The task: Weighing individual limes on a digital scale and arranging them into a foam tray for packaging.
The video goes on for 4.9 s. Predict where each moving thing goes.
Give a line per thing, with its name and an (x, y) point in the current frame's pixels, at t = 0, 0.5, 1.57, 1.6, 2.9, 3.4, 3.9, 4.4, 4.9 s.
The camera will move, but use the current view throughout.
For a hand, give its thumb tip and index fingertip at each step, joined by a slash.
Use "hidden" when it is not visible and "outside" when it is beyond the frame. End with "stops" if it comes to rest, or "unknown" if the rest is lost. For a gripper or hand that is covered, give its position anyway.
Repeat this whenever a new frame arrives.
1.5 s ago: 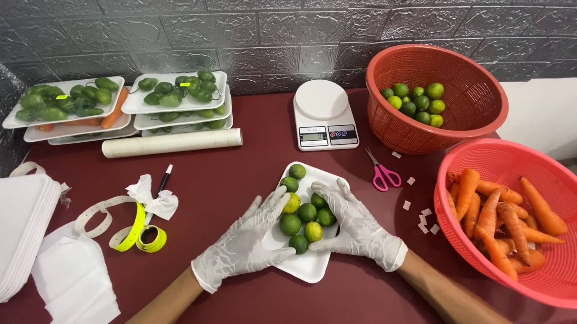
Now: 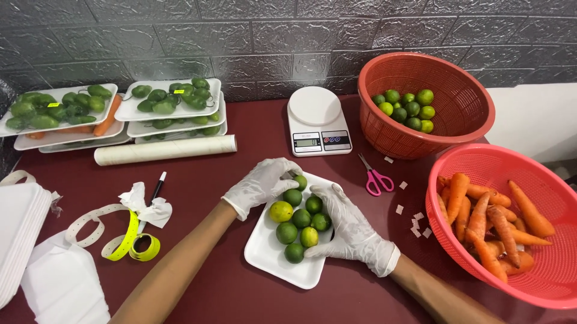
green lime: (298, 182) (306, 189) (307, 189) (307, 189) (314, 194) stops
left hand: (298, 186)/(303, 174) (313, 189)/(316, 180) (310, 198)/(318, 184) (311, 197)/(318, 184) (295, 268)/(289, 197) (291, 268)/(291, 199) (291, 269)/(292, 199) (292, 271)/(290, 196) (278, 253)/(263, 194)
right hand: (306, 259)/(314, 189) (304, 263)/(309, 184) (302, 252)/(313, 187) (302, 252)/(313, 188) (302, 254)/(313, 192) (301, 253)/(313, 192) (301, 253)/(314, 191) (303, 252)/(314, 192) (339, 198)/(340, 174)

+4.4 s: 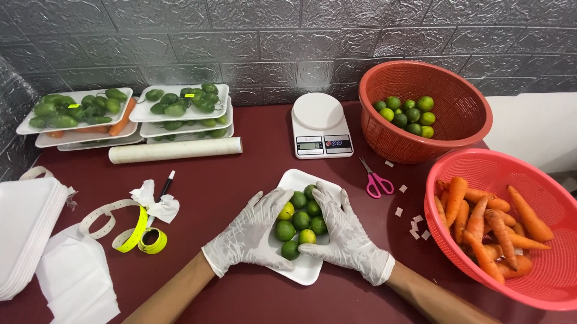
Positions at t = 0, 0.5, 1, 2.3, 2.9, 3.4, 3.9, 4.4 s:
dark green lime: (290, 250) (290, 250) (298, 263) (289, 250) stops
left hand: (290, 268)/(290, 196) (277, 249)/(264, 193) (304, 277)/(306, 243) (306, 270)/(276, 247) (297, 255)/(280, 244) (292, 259)/(268, 229) (255, 263)/(245, 259) (245, 254)/(251, 247)
right hand: (302, 250)/(313, 192) (337, 198)/(339, 175) (331, 199)/(326, 187) (335, 200)/(325, 184) (334, 201)/(325, 183) (338, 200)/(326, 185) (339, 193)/(336, 183) (341, 208)/(341, 190)

